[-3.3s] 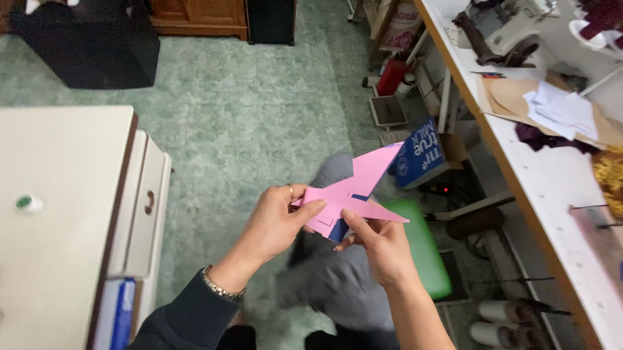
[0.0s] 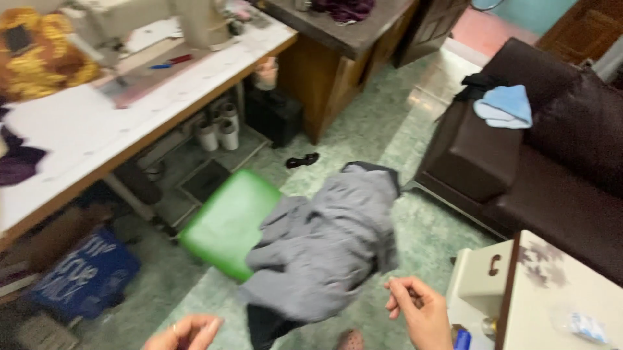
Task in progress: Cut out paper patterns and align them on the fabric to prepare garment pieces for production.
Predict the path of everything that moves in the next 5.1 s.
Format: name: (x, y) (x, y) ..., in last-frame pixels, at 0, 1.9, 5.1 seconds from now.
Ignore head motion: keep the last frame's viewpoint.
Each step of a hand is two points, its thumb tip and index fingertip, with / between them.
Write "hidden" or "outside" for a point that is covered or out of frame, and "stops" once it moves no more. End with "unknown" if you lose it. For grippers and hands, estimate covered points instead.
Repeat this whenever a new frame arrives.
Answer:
left hand: (232, 308)/(233, 314) (377, 177)/(365, 182) (332, 153)/(325, 148)
right hand: (391, 283)/(384, 292) (365, 94)/(371, 95) unknown

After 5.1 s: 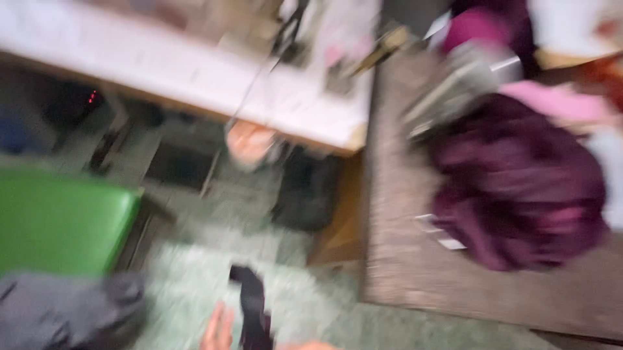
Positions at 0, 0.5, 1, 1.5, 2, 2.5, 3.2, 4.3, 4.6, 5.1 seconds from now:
small black and maroon fabric scrap: hidden outside outside (523, 98) stops
white paper pattern with printed text: (611, 180) (611, 180) (611, 180) (611, 180) (612, 162) outside outside outside outside (619, 204)
plain white paper bodice pattern: hidden outside outside outside outside (622, 237) outside stops
left hand: (225, 331)/(233, 312) outside outside (567, 84)/(572, 31) (552, 154)/(530, 124) (564, 157)/(553, 149) (605, 173)/(597, 167) (621, 199)/(615, 196) outside/(621, 203) outside

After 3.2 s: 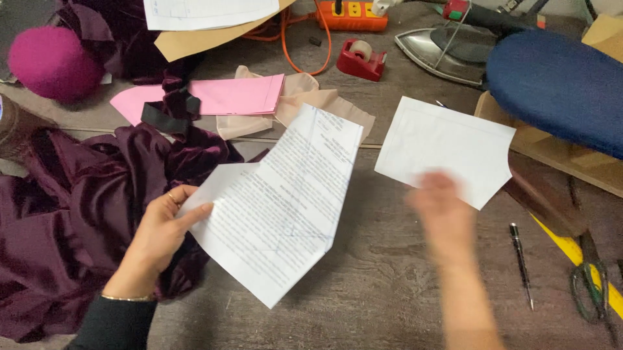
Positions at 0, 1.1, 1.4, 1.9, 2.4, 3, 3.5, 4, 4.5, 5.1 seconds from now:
white paper pattern with printed text: (282, 202) (307, 245) (316, 255) (408, 191) (398, 185) (382, 175) stops
maroon satin garment: (92, 219) (92, 219) (92, 219) (92, 219) (105, 218) (90, 237) (119, 233) (119, 235) (144, 258) (209, 224)
left hand: (212, 207)/(210, 199) (245, 235)/(246, 229) (248, 246)/(253, 236) (189, 225)/(194, 215) (162, 219)/(141, 201) (197, 280)/(202, 277) (167, 265)/(170, 251) (157, 235)/(159, 227) (185, 296)/(193, 285) (224, 244)/(224, 235)
right hand: (412, 193)/(427, 178) (376, 197)/(379, 207) (389, 198)/(391, 203) (468, 195)/(469, 202) unknown

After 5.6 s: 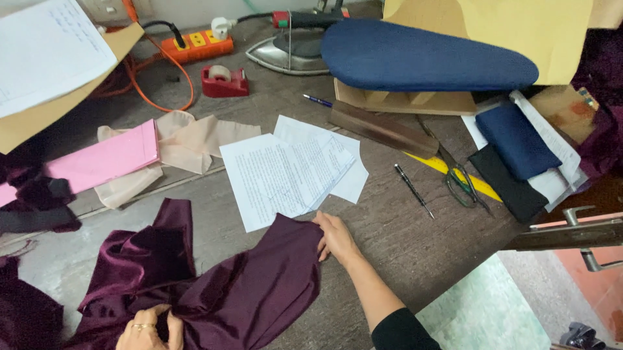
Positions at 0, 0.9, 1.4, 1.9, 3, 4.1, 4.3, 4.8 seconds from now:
white paper pattern with printed text: (280, 179) (280, 179) (280, 179) (294, 174) stops
maroon satin garment: (156, 297) (178, 305) (170, 307) (153, 308) (173, 296) stops
left hand: (171, 313)/(168, 309) (156, 318)/(147, 316) (151, 322)/(142, 317) (120, 323)/(117, 317) (190, 296)/(185, 281) (260, 296)/(259, 284) stops
right hand: (317, 212)/(309, 230) (365, 199)/(362, 210) (374, 160)/(369, 164) (359, 158)/(360, 164) (365, 155)/(357, 162) stops

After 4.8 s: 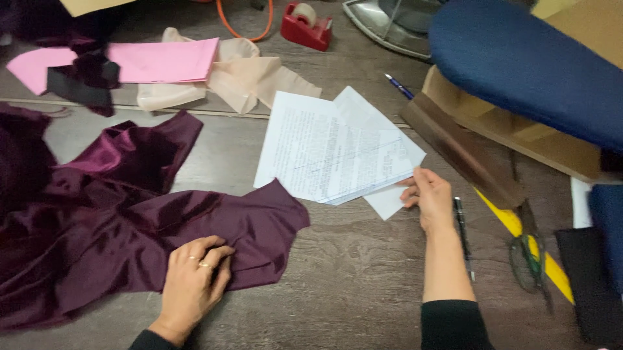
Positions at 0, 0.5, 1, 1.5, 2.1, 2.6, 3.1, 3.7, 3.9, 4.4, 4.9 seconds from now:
maroon satin garment: (117, 224) (117, 224) (117, 224) (63, 237) (18, 217) outside (5, 248) (26, 230) (48, 226) (15, 221) (7, 238)
left hand: (228, 261)/(230, 250) (225, 260)/(228, 248) (232, 261)/(232, 252) (139, 238)/(126, 212) outside (90, 347)/(88, 346) (107, 160)/(87, 163) (235, 220)/(237, 219) (182, 163)/(174, 147) (205, 183)/(208, 175) (209, 207)/(214, 204)
right hand: (414, 170)/(404, 173) (416, 169)/(407, 173) (419, 171)/(416, 173) (313, 198)/(317, 190) (270, 135)/(277, 140) (268, 224)/(272, 224) (233, 193)/(243, 205) (297, 192)/(304, 209) (292, 169)/(299, 181) (216, 195)/(211, 152) (255, 230)/(251, 178)

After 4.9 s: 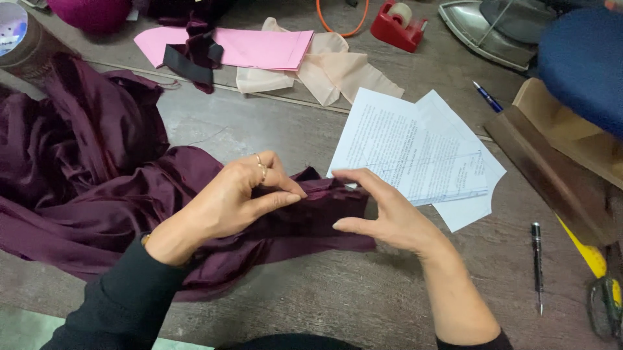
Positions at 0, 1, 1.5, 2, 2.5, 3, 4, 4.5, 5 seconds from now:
white paper pattern with printed text: (407, 153) (407, 153) (407, 153) (409, 148) (413, 116) stops
maroon satin garment: (156, 199) (161, 197) (159, 203) (201, 217) (216, 208) (198, 207) (170, 229) (178, 200) (120, 74)
left hand: (297, 199)/(301, 196) (308, 208)/(302, 203) (310, 198)/(300, 195) (346, 199)/(343, 182) (400, 179)/(396, 179) (262, 170)/(243, 191) (186, 211)/(190, 208) (165, 199)/(156, 201) unknown
right hand: (332, 227)/(332, 177) (319, 220)/(317, 172) (335, 189)/(330, 181) (394, 218)/(388, 214) (402, 173)/(397, 169) (436, 154)/(429, 152) (441, 169)/(436, 156) (411, 117)/(413, 127) (475, 29)/(473, 21)

